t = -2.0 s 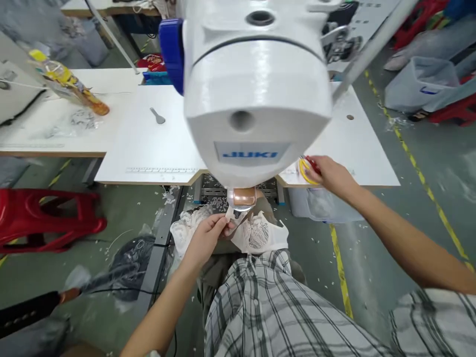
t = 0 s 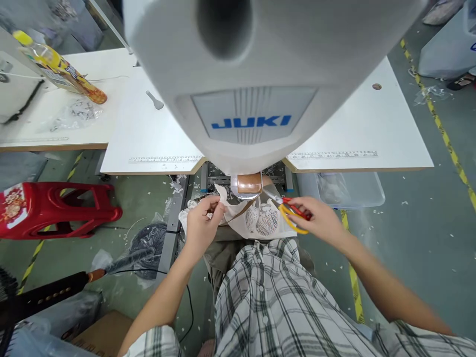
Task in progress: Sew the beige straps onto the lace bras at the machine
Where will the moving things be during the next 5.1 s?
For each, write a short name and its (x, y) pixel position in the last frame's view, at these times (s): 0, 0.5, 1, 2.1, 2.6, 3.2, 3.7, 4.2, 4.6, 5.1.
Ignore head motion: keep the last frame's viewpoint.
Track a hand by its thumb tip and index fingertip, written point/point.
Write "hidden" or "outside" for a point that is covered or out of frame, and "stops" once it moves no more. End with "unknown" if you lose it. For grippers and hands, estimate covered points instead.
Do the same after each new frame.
red and yellow handled scissors: (290, 211) (317, 128) stops
white lace bra with beige strap: (257, 218) (268, 228) (283, 239) (266, 190) (267, 190) (269, 189) (276, 192) (278, 191) (277, 191) (273, 196)
left hand: (221, 204)/(222, 201) (216, 201)/(221, 206) (270, 205)/(269, 226) (243, 186)/(246, 181) (244, 185)/(246, 182) (245, 185)/(248, 179) (251, 187)/(251, 180) (251, 189)/(254, 179) (249, 189)/(254, 181) (245, 191)/(248, 185)
right hand: (291, 213)/(285, 204) (302, 161)/(292, 160) (280, 196)/(271, 196) unknown

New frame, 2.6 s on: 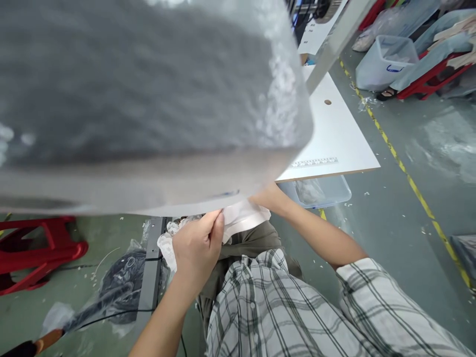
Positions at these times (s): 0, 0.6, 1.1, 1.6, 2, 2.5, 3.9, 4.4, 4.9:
white lace bra with beige strap: (242, 216) (244, 215) (250, 217) (253, 217) (251, 216) (247, 224) (261, 238) (261, 248) (296, 252)
left hand: (217, 215)/(220, 208) (219, 215)/(222, 206) (225, 216)/(225, 208) (225, 218)/(227, 207) (223, 219)/(227, 209) (218, 223)/(221, 215) (241, 264)/(250, 265) unknown

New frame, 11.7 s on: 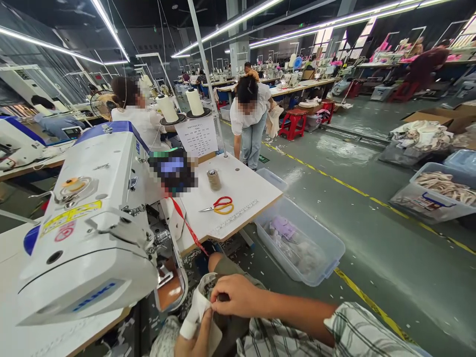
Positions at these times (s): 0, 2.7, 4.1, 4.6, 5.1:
white lace bra with beige strap: (202, 307) (204, 310) (210, 286) (201, 297) (191, 309)
right hand: (213, 309)/(210, 307) (219, 310)/(216, 304) (208, 306)/(212, 306) (207, 278)/(205, 270) (211, 299)/(211, 302)

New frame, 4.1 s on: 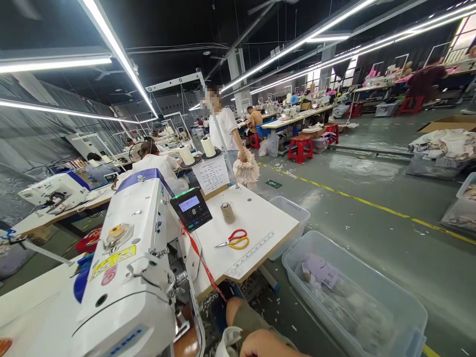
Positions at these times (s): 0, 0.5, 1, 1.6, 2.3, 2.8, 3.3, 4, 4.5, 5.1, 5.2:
white lace bra with beige strap: (229, 342) outside outside outside outside outside outside outside outside stops
right hand: outside (226, 331)/(223, 321) outside outside outside outside (187, 351)/(191, 351) (185, 347)/(191, 336) (185, 349)/(193, 348) (186, 338)/(184, 344) (190, 337)/(182, 345)

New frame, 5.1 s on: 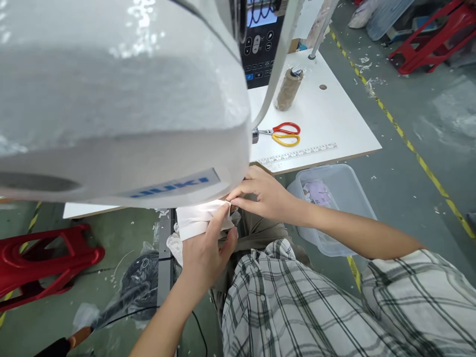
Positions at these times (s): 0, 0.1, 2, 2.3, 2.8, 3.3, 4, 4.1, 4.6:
white lace bra with beige strap: (201, 218) (201, 220) (234, 220) (215, 218) (218, 216) (252, 230) (250, 226) (247, 227) (238, 226)
left hand: (230, 228)/(229, 205) (229, 228)/(229, 205) (231, 220)/(223, 193) (236, 219)/(226, 194) (236, 222)/(212, 196) (275, 259)/(262, 231) (253, 230)/(253, 242) (252, 232)/(252, 244) (241, 229)/(242, 243)

